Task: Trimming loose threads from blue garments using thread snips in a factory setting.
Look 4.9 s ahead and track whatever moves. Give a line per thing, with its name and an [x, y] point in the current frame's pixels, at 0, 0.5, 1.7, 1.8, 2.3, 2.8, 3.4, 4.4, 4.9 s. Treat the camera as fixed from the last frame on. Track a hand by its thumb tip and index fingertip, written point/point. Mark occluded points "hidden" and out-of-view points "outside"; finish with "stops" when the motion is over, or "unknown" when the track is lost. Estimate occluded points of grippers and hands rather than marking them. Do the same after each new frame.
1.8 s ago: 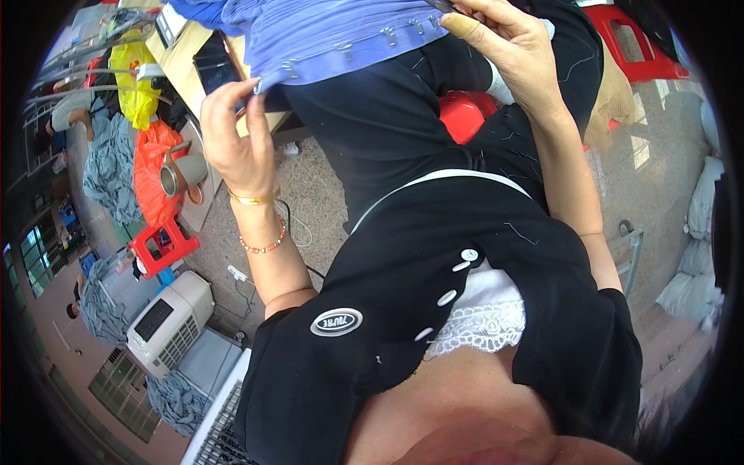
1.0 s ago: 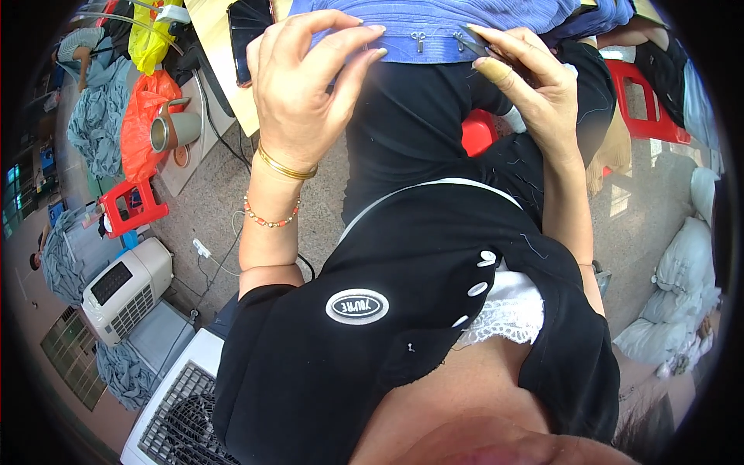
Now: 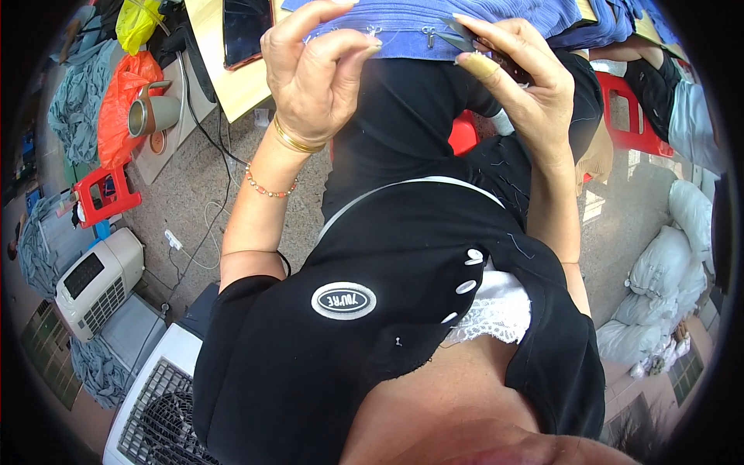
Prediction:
blue ribbed garment with metal hooks: [413, 20] [400, 24] [416, 18] [409, 16] [394, 6] [396, 5] [427, 13] [387, 13] [382, 5]
metal thread snips: [481, 48] [457, 37] [464, 35] [463, 33] [422, 33] [432, 22] [507, 38] [439, 42] [419, 36]
left hand: [366, 47]/[359, 38] [379, 56]/[376, 48] [381, 27]/[372, 21] [381, 17]/[377, 11] [346, 3]/[356, 2] [348, 12]/[350, 3] [388, 35]/[390, 20] [357, 34]/[355, 28] [333, 17]/[346, 6]
right hand: [463, 64]/[460, 22] [442, 56]/[437, 8] [445, 51]/[443, 4] [446, 51]/[445, 4] [409, 40]/outside [435, 32]/outside [484, 49]/[491, 10] [434, 57]/[426, 10] [415, 44]/[411, 9]

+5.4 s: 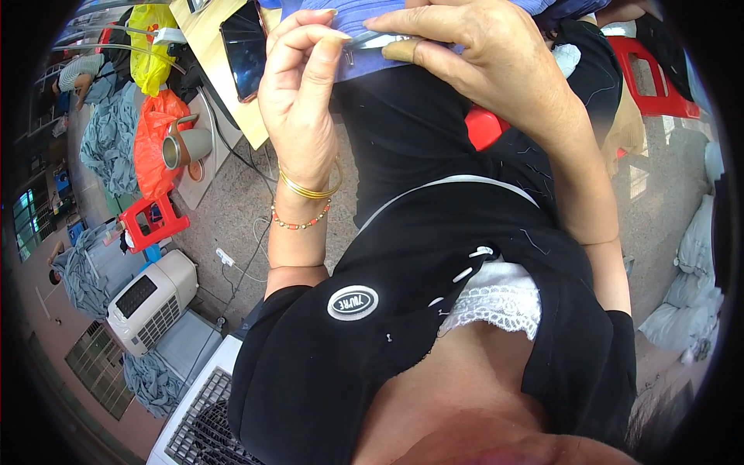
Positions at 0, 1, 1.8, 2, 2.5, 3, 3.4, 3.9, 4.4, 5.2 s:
blue ribbed garment with metal hooks: [358, 16] [419, 1] [406, 11] [400, 10] [396, 22] [385, 31] [383, 30] [385, 30] [411, 27] [387, 29]
metal thread snips: [398, 40] [534, 47] [461, 47] [447, 43] [533, 28] [497, 21] [499, 31] [492, 38] [488, 45] [439, 48]
left hand: [325, 44]/[335, 31] [412, 44]/[409, 17] [380, 33]/[373, 25] [380, 34]/[373, 25] [336, 53]/[311, 49] [299, 61]/[285, 63] [294, 52]/[284, 37] [347, 61]/[335, 53] [385, 58]/[381, 39] [367, 53]/[370, 38]
right hand: [391, 45]/[378, 12] [520, 71]/[525, 34] [446, 56]/[446, 18] [436, 49]/[434, 19] [496, 39]/[493, 9] [488, 38]/[483, 8] [498, 49]/[492, 18] [491, 58]/[483, 25] [485, 62]/[477, 31] [431, 62]/[421, 16]

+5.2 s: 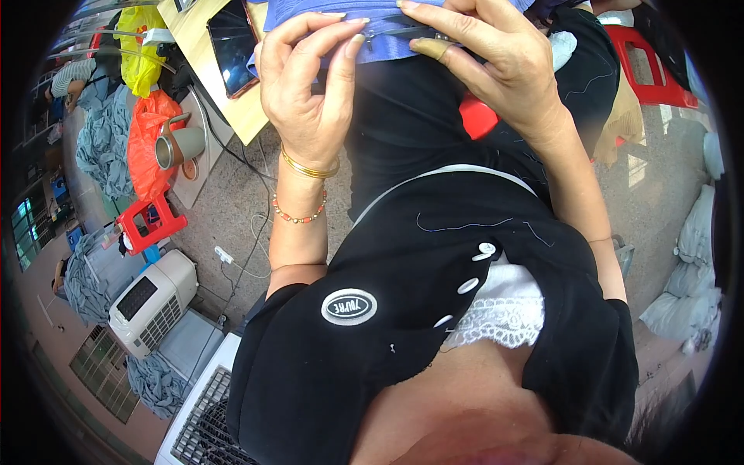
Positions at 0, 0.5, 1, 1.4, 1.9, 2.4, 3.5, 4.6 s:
blue ribbed garment with metal hooks: [378, 16] [376, 13] [374, 17] [373, 17] [383, 14] [381, 15] [379, 15] outside
metal thread snips: [432, 34] [422, 34] [421, 34] [421, 34] outside outside hidden [415, 14]
right hand: [424, 49]/[413, 1] [421, 50]/[403, 6] [421, 50]/[403, 6] [420, 49]/[402, 9] [448, 9]/outside outside outside [409, 30]/outside

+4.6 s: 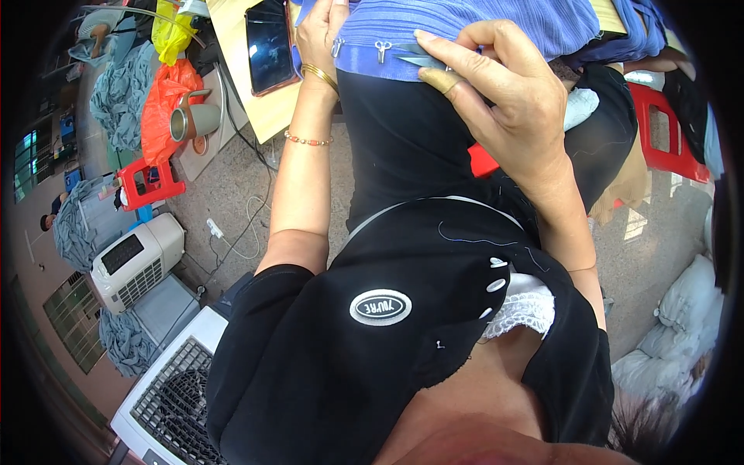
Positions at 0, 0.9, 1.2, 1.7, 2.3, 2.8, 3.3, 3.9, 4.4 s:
blue ribbed garment with metal hooks: [413, 21] [399, 28] [420, 32] [424, 32] [434, 36] [408, 22] [395, 26] [406, 27] [426, 31]
metal thread snips: [444, 65] [444, 49] [520, 60] [512, 72] [502, 73] [462, 50] [435, 38] [496, 31] [538, 62]
left hand: outside outside [309, 7]/[306, 12] [359, 30]/[360, 7] [383, 33]/[385, 26] [341, 14]/[364, 8] [346, 13]/[366, 3] [319, 10]/outside [285, 72]/[304, 68]
right hand: [435, 77]/[415, 34] [426, 60]/[425, 23] [483, 64]/[486, 25] [481, 81]/[483, 43] [473, 85]/[473, 41] [442, 63]/[440, 13] [420, 50]/[415, 6] [451, 33]/[449, 4] [508, 67]/[511, 30]

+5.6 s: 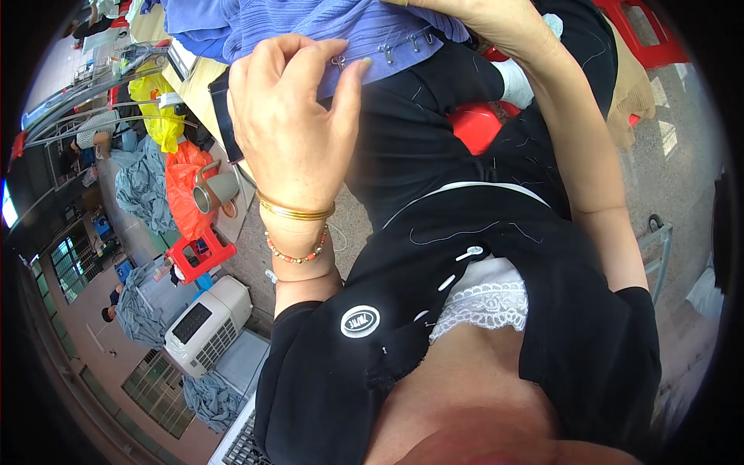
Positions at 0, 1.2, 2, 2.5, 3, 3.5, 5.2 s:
blue ribbed garment with metal hooks: [343, 26] [351, 33] [332, 42] [343, 44] [350, 45] [334, 67] [331, 65]
metal thread snips: hidden [431, 21] [388, 42] [470, 23] hidden hidden [456, 50]
left hand: [355, 67]/[338, 51] [320, 43]/[285, 17] [311, 40]/[278, 18] [297, 84]/[272, 71] [295, 98]/[275, 92] [259, 127]/[251, 124] [303, 93]/[293, 91]
right hand: outside [409, 56]/[386, 6] [370, 56]/[351, 32] [436, 46]/[431, 19] outside [443, 9]/outside [429, 78]/[408, 29]

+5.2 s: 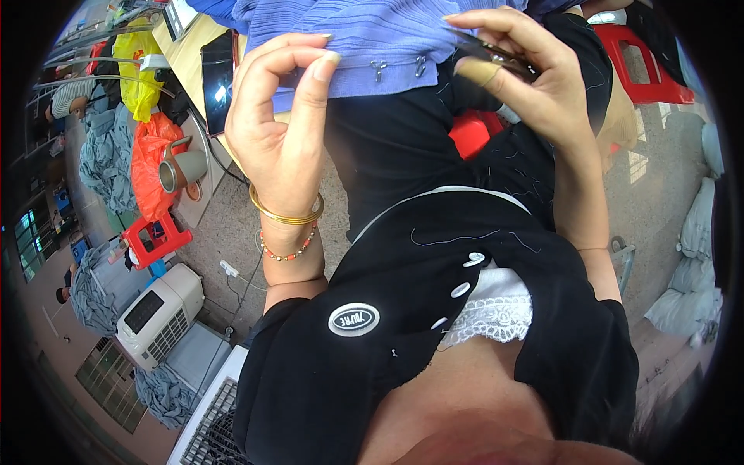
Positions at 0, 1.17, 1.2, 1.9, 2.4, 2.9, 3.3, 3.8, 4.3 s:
blue ribbed garment with metal hooks: [366, 37] [379, 60] [376, 59] [373, 48] [365, 49] [377, 63] [402, 68] [411, 58] [406, 63]
metal thread snips: [494, 55] [442, 89] [440, 88] [421, 77] [416, 77] [485, 69] [479, 100] [457, 94] [451, 92]
left hand: [328, 59]/[317, 56] [331, 71]/[335, 61] [331, 71]/[335, 61] [338, 67]/[339, 56] [352, 67]/[346, 61] [348, 77]/[336, 73] [385, 95]/[375, 85] [402, 76]/[397, 67] [380, 73]/[383, 64]
right hand: [461, 75]/[453, 24] [428, 123]/[414, 64] [426, 122]/[412, 63] [393, 81]/[383, 42] [399, 90]/[388, 48] [467, 91]/[459, 50] [468, 120]/[459, 69] [435, 95]/[429, 58] [445, 104]/[437, 72]

